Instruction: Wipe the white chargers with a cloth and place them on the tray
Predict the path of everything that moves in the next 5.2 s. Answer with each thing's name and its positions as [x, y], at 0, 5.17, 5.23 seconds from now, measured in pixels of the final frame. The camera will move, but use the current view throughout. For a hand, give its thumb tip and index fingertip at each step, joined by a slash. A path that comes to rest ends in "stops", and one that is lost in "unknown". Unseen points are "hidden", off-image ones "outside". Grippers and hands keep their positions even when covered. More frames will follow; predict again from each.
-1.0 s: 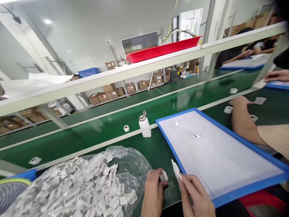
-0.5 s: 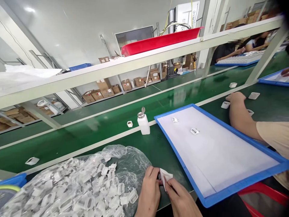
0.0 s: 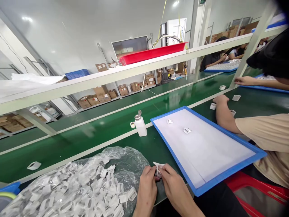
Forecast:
white wiping cloth: [158, 166] hidden [178, 166]
white charger: [157, 172] [201, 142] [201, 142]
white charger: hidden [154, 170] [161, 174]
left hand: [154, 178]/[164, 173] [149, 174]/[155, 166] [155, 178]/[162, 169]

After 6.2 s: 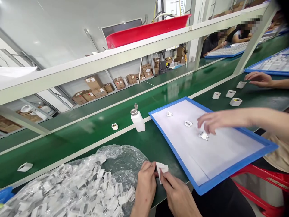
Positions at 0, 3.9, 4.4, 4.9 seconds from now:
white wiping cloth: [162, 169] hidden hidden [186, 164]
white charger: [157, 171] hidden [154, 183] [174, 177]

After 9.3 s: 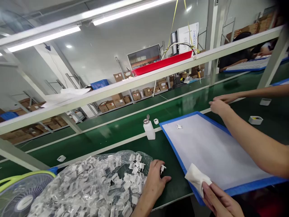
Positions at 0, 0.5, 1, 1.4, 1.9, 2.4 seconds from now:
white wiping cloth: [197, 178] [180, 174] [166, 174] [165, 174] [167, 186] [166, 174]
white charger: [162, 168] [165, 178] [165, 183] stops
left hand: [167, 176]/[165, 165] [165, 184]/[166, 177] [158, 184]/[169, 178] [157, 186]/[165, 180] [157, 182]/[164, 180] [157, 183]/[164, 186]
right hand: [202, 186]/[198, 183] [180, 183]/[177, 186] [170, 182]/[165, 187] [169, 181]/[165, 187] [172, 200]/[165, 189] [170, 188]/[163, 177]

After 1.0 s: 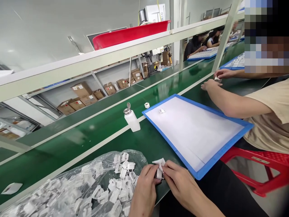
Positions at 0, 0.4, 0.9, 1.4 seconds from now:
white wiping cloth: [159, 165] [159, 165] [163, 177] [159, 165]
left hand: [152, 178]/[162, 166] [151, 180]/[159, 170] [151, 177]/[159, 171] [151, 178]/[159, 177]
right hand: [165, 171]/[161, 178] [165, 170]/[161, 179] [171, 190]/[161, 181] [166, 177]/[156, 168]

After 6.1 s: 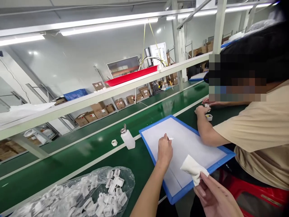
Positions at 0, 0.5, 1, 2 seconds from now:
white wiping cloth: [193, 168] [179, 176] [168, 183] [147, 185]
white charger: hidden hidden [135, 173] [145, 191]
left hand: [170, 142]/[167, 134] [126, 182]/[129, 177] [131, 174]/[136, 181] [139, 196]/[148, 188]

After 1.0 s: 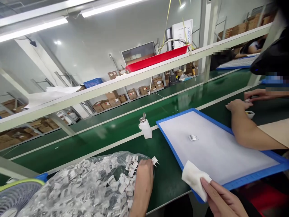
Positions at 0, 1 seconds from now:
white wiping cloth: [195, 178] [168, 175]
white charger: [154, 161] [165, 180]
left hand: [151, 162]/[156, 168] [158, 183]/[168, 178]
right hand: [202, 185]/[199, 177] [173, 187]/[163, 175]

